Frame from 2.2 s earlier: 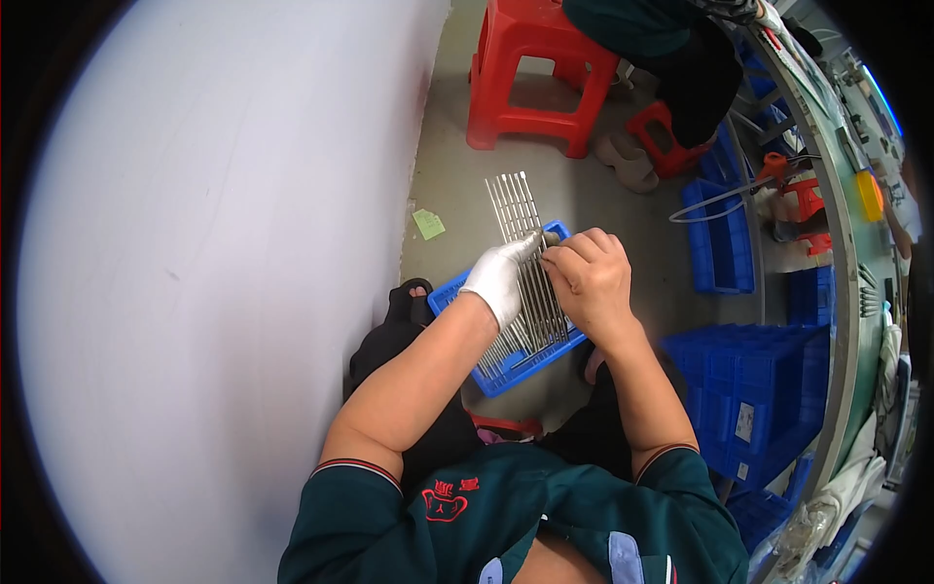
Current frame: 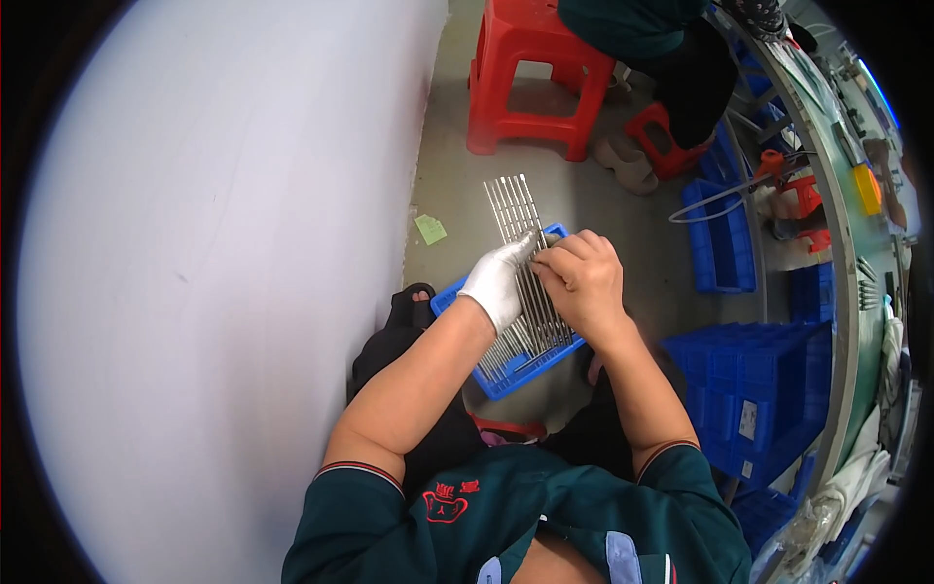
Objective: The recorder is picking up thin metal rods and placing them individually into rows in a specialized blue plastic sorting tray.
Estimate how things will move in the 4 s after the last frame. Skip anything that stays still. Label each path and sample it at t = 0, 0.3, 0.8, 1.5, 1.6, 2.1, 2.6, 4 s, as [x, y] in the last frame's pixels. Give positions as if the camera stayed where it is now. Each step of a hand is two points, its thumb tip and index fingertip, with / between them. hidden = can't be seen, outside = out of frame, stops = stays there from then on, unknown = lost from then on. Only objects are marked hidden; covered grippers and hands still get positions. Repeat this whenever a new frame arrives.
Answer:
small metal pick tool: [534, 258] [535, 255] [526, 263] [522, 265] [520, 265] [525, 261] [541, 256] [546, 281]
right hand: [547, 265]/[550, 263] [543, 263]/[547, 258] [537, 268]/[542, 265] [533, 272]/[536, 269] [531, 271]/[534, 268] [532, 271]/[538, 265] [550, 263]/[555, 259] [552, 291]/[557, 286]

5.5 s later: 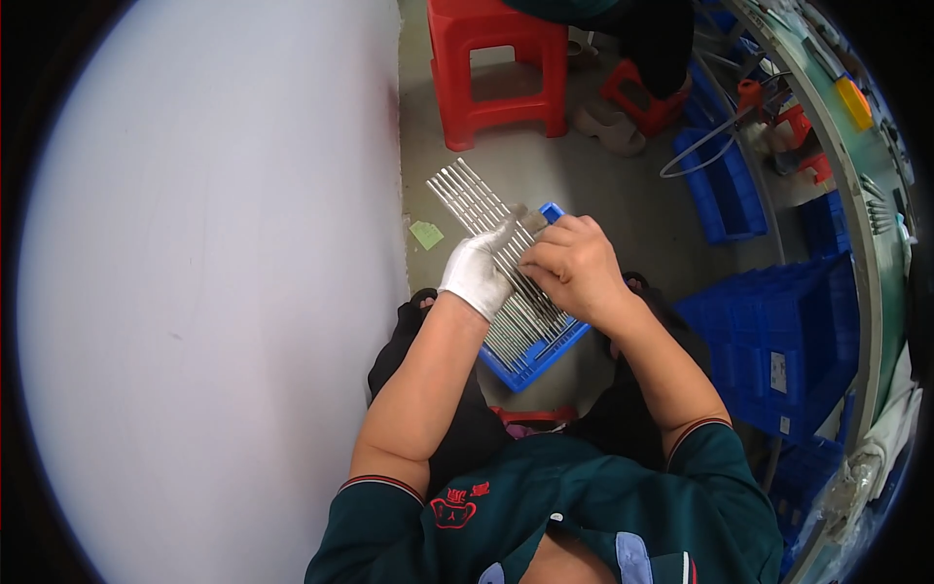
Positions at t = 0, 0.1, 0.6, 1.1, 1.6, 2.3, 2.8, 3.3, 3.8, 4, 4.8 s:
small metal pick tool: [521, 264] [517, 263] [530, 252] [534, 246] [527, 257] [532, 254] [546, 235] [539, 248] [550, 244] [544, 246] [532, 255]
right hand: [532, 267]/[534, 262] [530, 268]/[529, 263] [540, 255]/[541, 250] [543, 250]/[547, 246] [539, 260]/[540, 256] [545, 256]/[546, 252] [556, 243]/[558, 237] [551, 250]/[553, 245] [558, 249]/[562, 243] [553, 250]/[557, 247] [544, 259]/[546, 253]

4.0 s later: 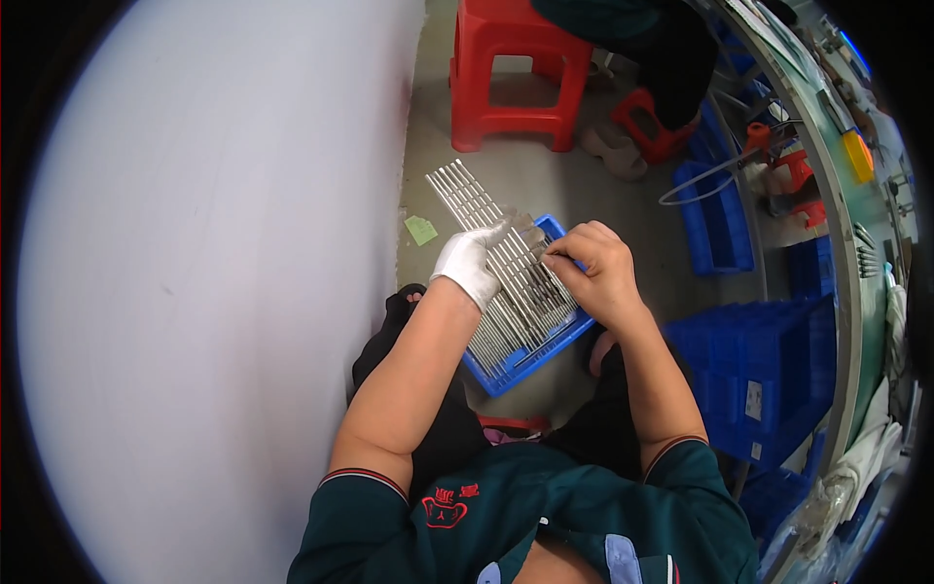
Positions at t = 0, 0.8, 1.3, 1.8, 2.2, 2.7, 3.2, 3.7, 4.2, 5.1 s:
small metal pick tool: [544, 253] [531, 259] [533, 253] [530, 258] [525, 258] [521, 261] [513, 268] stops
right hand: [553, 257]/[557, 255] [543, 265]/[546, 259] [544, 261]/[547, 254] [543, 261]/[546, 255] [537, 261]/[539, 256] [533, 265]/[536, 259] [526, 274]/[525, 269] stops

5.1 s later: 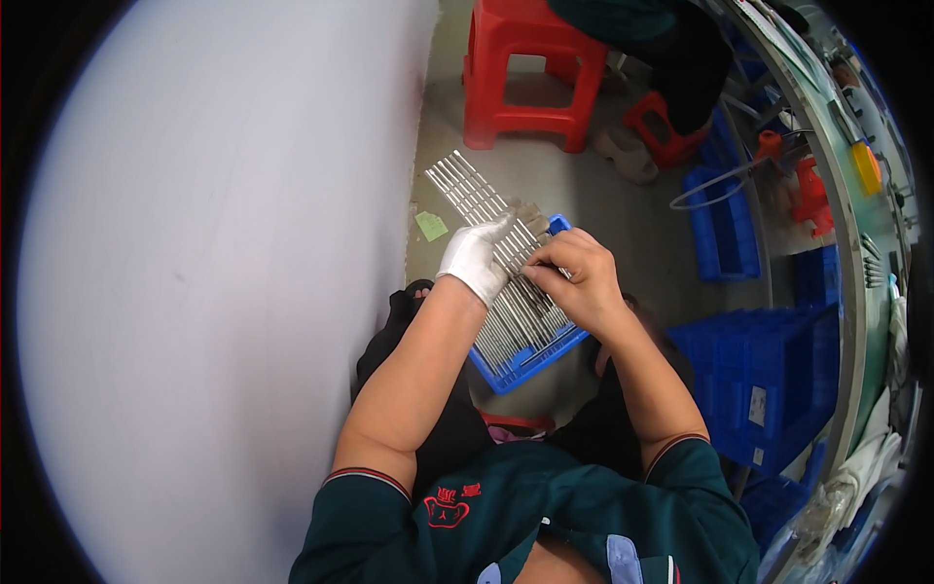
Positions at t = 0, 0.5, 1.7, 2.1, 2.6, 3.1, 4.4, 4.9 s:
small metal pick tool: [524, 264] [521, 268] [542, 272] [534, 277] [547, 262] [536, 274] [537, 267] [540, 262]
right hand: [533, 270]/[537, 263] [532, 273]/[533, 268] [552, 278]/[553, 271] [544, 285]/[547, 278] [559, 265]/[563, 261] [547, 278]/[549, 273] [548, 274]/[550, 268] [550, 267]/[555, 262]

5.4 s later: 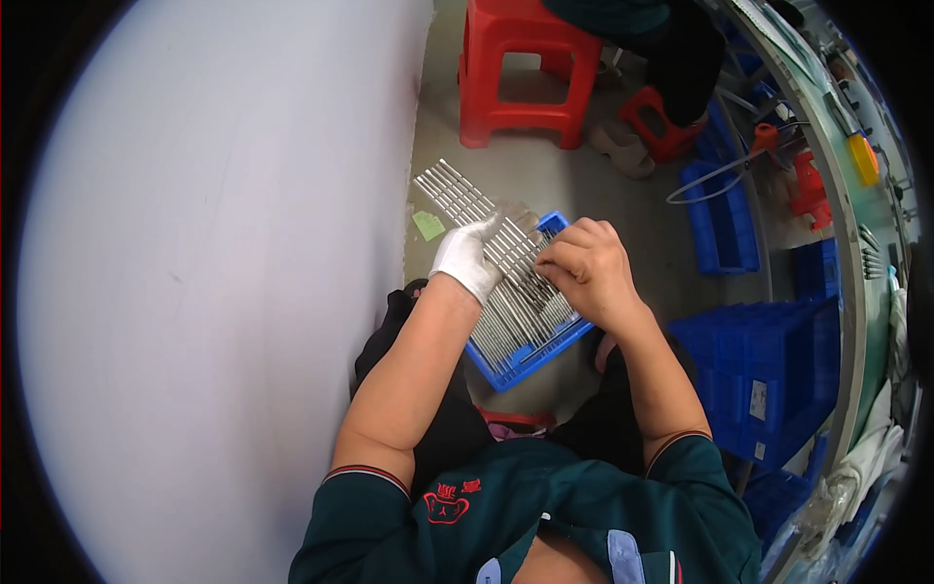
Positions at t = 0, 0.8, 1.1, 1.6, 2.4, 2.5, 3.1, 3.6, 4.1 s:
bunch of thin metal rods: [501, 239] [502, 241] [505, 243] [502, 241] [499, 241] [499, 240] [473, 239] [568, 186] [849, 163]
left hand: [495, 211]/[500, 204] [496, 211]/[500, 204] [498, 212]/[503, 205] [495, 211]/[499, 205] [492, 214]/[496, 207] [491, 214]/[495, 207] [476, 208]/[490, 205] [607, 163]/[590, 178] [854, 198]/[841, 161]
right hand: [548, 269]/[550, 264] [547, 267]/[550, 261] [546, 270]/[547, 265] [553, 260]/[557, 253] [558, 258]/[560, 252] [557, 258]/[559, 252] [532, 265]/[539, 257] [645, 262]/[641, 255] [657, 269]/[654, 263]

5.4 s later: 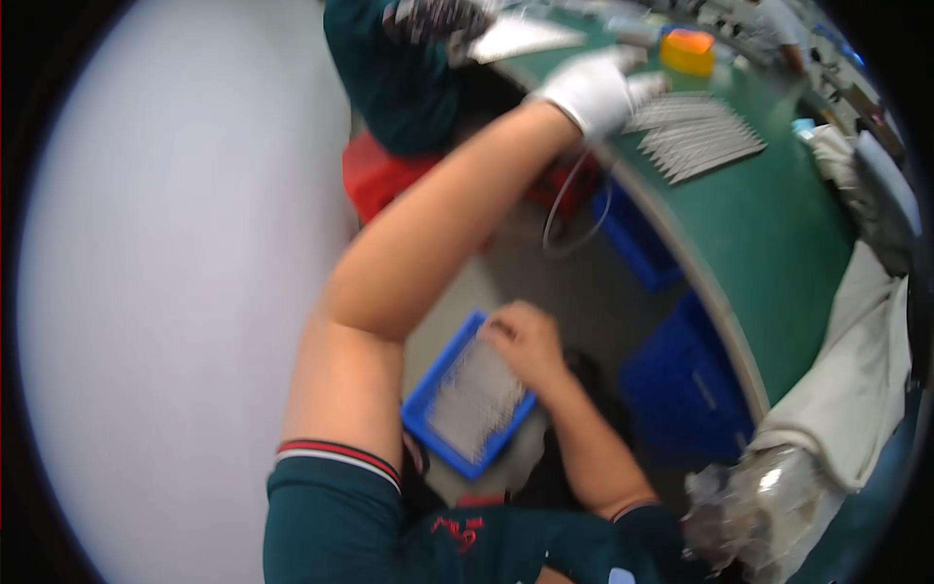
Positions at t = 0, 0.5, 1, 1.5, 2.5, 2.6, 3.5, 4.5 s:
bunch of thin metal rods: hidden hidden hidden hidden [444, 437] [469, 432] [467, 428] [425, 361]
small metal pick tool: hidden [482, 344] [476, 351] [488, 354] [489, 362] [498, 364] [470, 370] [462, 324]
left hand: [667, 93]/[641, 63] [445, 367]/[447, 373] [469, 437]/[457, 443] [475, 413]/[456, 420] [437, 420]/[435, 420] [470, 423]/[469, 417] [469, 421]/[472, 416] [413, 344]/[428, 322]
right hand: [488, 334]/[491, 327] [485, 334]/[486, 332] [476, 354]/[477, 345] [487, 361]/[488, 349] [489, 369]/[486, 356] [498, 372]/[494, 357] [472, 380]/[465, 362] [460, 326]/[463, 325]

